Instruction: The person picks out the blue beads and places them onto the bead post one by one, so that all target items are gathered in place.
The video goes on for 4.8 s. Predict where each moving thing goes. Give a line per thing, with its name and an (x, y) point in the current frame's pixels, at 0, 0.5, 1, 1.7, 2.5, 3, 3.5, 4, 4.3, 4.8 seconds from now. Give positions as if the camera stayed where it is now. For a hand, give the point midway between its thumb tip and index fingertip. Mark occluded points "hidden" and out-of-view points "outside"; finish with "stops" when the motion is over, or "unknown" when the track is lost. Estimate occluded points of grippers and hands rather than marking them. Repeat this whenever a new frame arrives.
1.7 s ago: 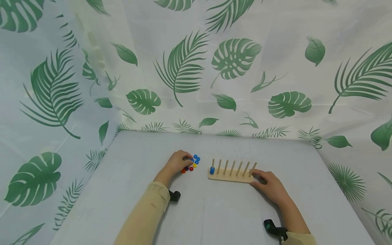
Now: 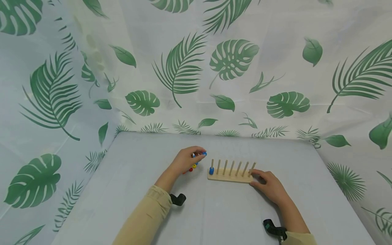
blue bead: (205, 154) (211, 156) (213, 160) (212, 165) stops
left hand: (213, 154) (218, 156) (220, 160) (219, 165) (214, 161) (200, 156) stops

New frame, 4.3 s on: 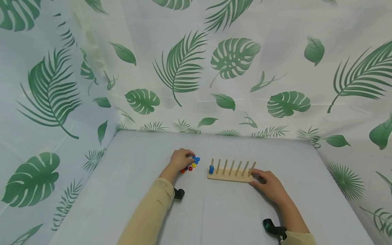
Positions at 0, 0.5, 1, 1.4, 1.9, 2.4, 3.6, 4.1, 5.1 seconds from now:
blue bead: (194, 157) (192, 158) (194, 158) (201, 154) (210, 156) (213, 159) (212, 165) stops
left hand: (201, 158) (200, 158) (202, 158) (209, 155) (218, 156) (220, 159) (219, 166) (218, 163) (204, 160)

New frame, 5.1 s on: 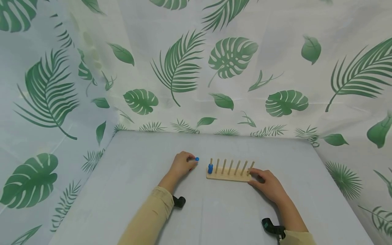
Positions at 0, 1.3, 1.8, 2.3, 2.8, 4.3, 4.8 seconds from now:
blue bead: hidden (195, 161) (197, 157) (203, 152) (209, 155) (211, 164) (211, 163)
left hand: (203, 160) (202, 161) (204, 157) (210, 153) (217, 155) (218, 164) (216, 161)

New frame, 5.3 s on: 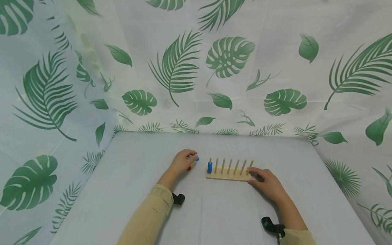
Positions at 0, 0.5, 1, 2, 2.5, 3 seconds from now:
blue bead: (197, 159) (197, 158) (197, 158) (202, 152) (211, 156) hidden
left hand: (204, 155) (204, 157) (204, 158) (211, 153) (219, 156) unknown

